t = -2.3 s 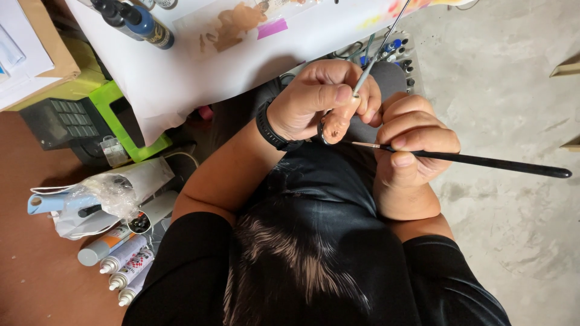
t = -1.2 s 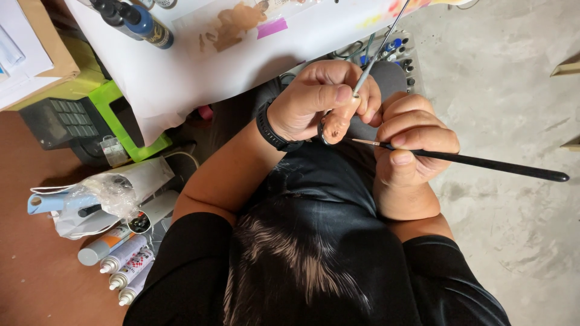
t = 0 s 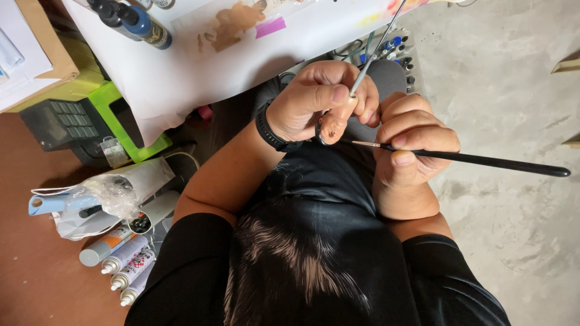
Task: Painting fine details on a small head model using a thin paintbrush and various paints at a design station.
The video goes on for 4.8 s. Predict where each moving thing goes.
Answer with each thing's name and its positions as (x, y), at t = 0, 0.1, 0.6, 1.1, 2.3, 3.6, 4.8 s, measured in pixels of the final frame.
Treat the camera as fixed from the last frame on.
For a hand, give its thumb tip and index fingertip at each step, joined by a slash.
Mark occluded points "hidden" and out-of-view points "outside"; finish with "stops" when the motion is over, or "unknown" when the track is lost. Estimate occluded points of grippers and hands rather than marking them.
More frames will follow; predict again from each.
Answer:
small head model on a clip stick: (336, 121) (336, 121) (337, 122) (332, 123) (328, 127) (303, 76) (309, 31)
thin black paintbrush: (458, 158) (457, 158) (452, 159) (456, 169) (443, 176) (515, 7) outside
left hand: (348, 93)/(335, 120) (347, 94)/(335, 120) (347, 94)/(338, 116) (339, 95)/(344, 117) (338, 100)/(351, 119) (299, 44)/(304, 72) (295, 2)/(322, 16)
right hand: (403, 153)/(405, 144) (401, 154)/(403, 144) (397, 156)/(400, 145) (400, 163)/(404, 153) (377, 164)/(378, 156) outside outside

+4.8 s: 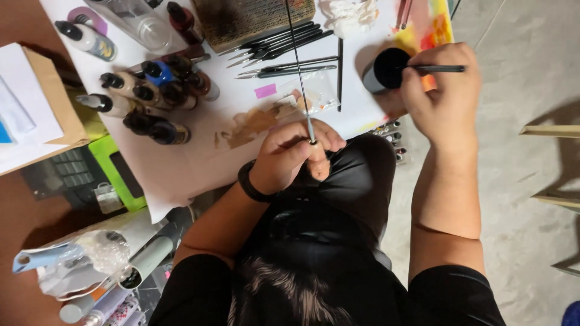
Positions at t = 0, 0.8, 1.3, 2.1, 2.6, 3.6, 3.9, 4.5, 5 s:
small head model on a clip stick: (318, 163) (353, 242) (361, 290) (349, 279) (350, 283) (350, 286) (352, 285) (355, 279) (355, 276)
thin black paintbrush: (433, 69) (470, 303) outside outside outside outside outside outside outside
left hand: (309, 145)/(329, 146) (340, 229)/(364, 230) (346, 287)/(369, 272) (334, 266)/(361, 263) (335, 272)/(361, 267) (334, 280)/(361, 270) (338, 282)/(365, 269) (344, 281)/(371, 261) (346, 277)/(370, 258)
right hand: (413, 69)/(414, 66) (433, 292)/(435, 280) (420, 325)/(417, 305) outside/(402, 317) outside/(397, 313) outside/(395, 316) outside/(394, 309) (387, 319)/(387, 296) (384, 317)/(380, 292)

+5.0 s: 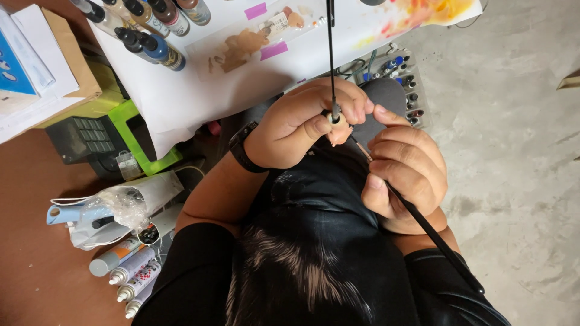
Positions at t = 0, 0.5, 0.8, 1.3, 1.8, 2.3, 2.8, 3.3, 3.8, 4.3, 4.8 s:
thin black paintbrush: (417, 215) (414, 212) (418, 212) (415, 212) (414, 212) (416, 210) (419, 210) (473, 191) (454, 193) (445, 197) (442, 199)
left hand: (325, 119)/(357, 118) (325, 119)/(357, 117) (327, 119)/(358, 118) (327, 119)/(358, 118) (328, 120)/(358, 117) (330, 119)/(358, 118) (330, 115)/(358, 115) (328, 102)/(354, 116) stops
right hand: (375, 179)/(374, 168) (373, 178)/(373, 167) (377, 179)/(377, 167) (375, 177)/(376, 165) (373, 177)/(373, 165) (375, 176)/(374, 165) (378, 174)/(378, 163) (417, 169)/(413, 166) (398, 168)/(393, 166) (392, 170)/(389, 163) (390, 170)/(387, 164)

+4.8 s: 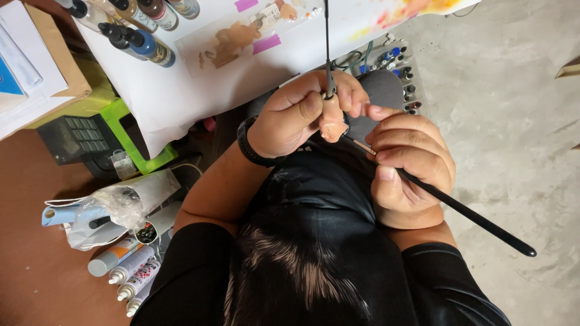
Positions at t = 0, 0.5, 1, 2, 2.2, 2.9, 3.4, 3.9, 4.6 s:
small head model on a clip stick: (332, 120) (332, 120) (329, 121) (328, 121) (328, 121) (330, 121) (329, 121) (327, 119) (309, 55)
thin black paintbrush: (439, 194) (439, 195) (456, 152) (445, 156) (443, 157) (443, 158) (444, 159) (444, 157) outside
left hand: (319, 95)/(347, 105) (321, 94)/(348, 108) (334, 91)/(329, 124) (333, 91)/(323, 124) (333, 91)/(325, 124) (334, 91)/(330, 122) (333, 91)/(330, 122) (330, 90)/(325, 123) (302, 34)/(318, 47)
right hand: (384, 165)/(382, 159) (383, 166)/(381, 160) (387, 144)/(384, 142) (375, 145)/(373, 144) (374, 143)/(372, 143) (374, 145)/(373, 144) (375, 144)/(374, 142) (379, 142)/(377, 141) outside

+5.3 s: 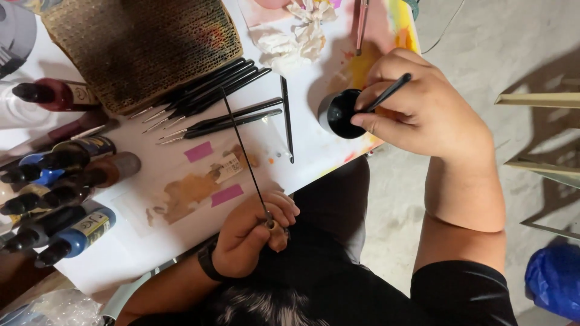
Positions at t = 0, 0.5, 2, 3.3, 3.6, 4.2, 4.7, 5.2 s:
small head model on a clip stick: (276, 236) (274, 235) outside outside outside outside stops
thin black paintbrush: (384, 95) (369, 105) outside outside outside outside outside outside
left hand: (264, 225)/(282, 226) (262, 222)/(283, 220) outside outside outside outside stops
right hand: (352, 119)/(367, 111) (352, 107)/(362, 99) outside outside outside outside outside outside

